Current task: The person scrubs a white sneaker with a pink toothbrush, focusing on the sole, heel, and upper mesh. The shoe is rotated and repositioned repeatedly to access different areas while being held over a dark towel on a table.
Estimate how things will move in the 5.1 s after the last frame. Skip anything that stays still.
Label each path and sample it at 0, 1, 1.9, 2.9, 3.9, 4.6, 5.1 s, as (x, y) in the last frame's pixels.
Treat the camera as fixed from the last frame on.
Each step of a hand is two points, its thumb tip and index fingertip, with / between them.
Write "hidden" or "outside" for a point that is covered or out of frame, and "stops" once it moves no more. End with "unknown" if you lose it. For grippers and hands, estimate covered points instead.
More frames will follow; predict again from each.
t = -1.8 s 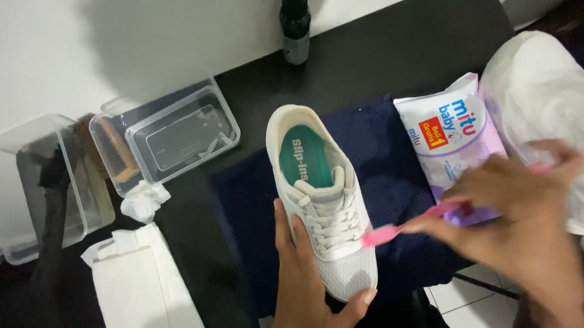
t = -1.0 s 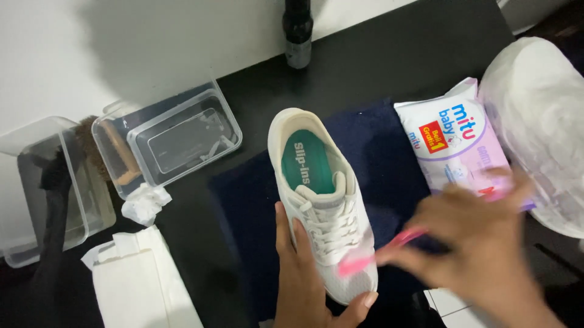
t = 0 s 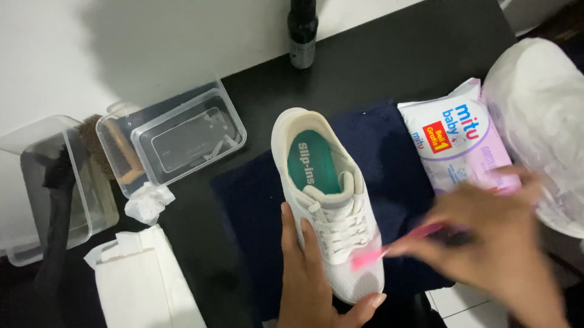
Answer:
white sneaker with teal insole: (328, 206) (344, 205) (339, 205) stops
pink toothbrush: (428, 230) (413, 236) (434, 231) (448, 250) (451, 253) (454, 245) (443, 237)
left hand: (381, 298)/(302, 222) (387, 302)/(309, 219) (365, 284)/(308, 219) (377, 275)/(302, 217) (371, 279)/(296, 214) stops
right hand: (389, 252)/(429, 234) (382, 260)/(421, 241) (390, 263)/(428, 245) (393, 268)/(445, 265) (403, 257)/(445, 257) (397, 245)/(446, 245) (392, 252)/(437, 249)

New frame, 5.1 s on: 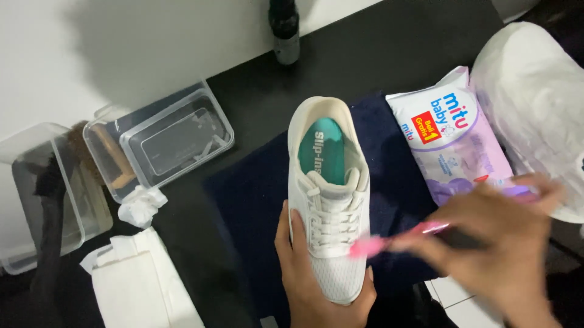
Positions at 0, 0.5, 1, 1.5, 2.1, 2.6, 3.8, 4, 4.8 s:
pink toothbrush: (433, 227) (438, 218) (438, 221) (452, 209) (448, 236) (384, 252) (411, 262) (382, 261) (408, 259)
left hand: (362, 269)/(293, 213) (365, 269)/(290, 214) (364, 266)/(291, 216) (363, 270)/(289, 215) (366, 267)/(291, 215) (374, 270)/(285, 218) (383, 279)/(278, 222) (379, 277)/(276, 226) (384, 281)/(269, 228)
right hand: (384, 245)/(428, 240) (389, 238)/(429, 236) (387, 252)/(420, 237) (421, 220)/(453, 219) (408, 248)/(433, 237) (354, 256)/(383, 253) (382, 261)/(410, 258) (354, 259)/(380, 262) (383, 258)/(405, 256)

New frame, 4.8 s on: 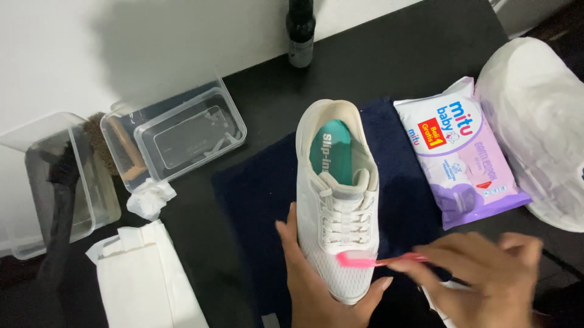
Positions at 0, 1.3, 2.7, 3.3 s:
pink toothbrush: (413, 258) (396, 257) (426, 249) (443, 245)
right hand: (388, 256)/(410, 255) (373, 257)/(395, 253) (406, 255)/(423, 244) (428, 252)/(438, 236)

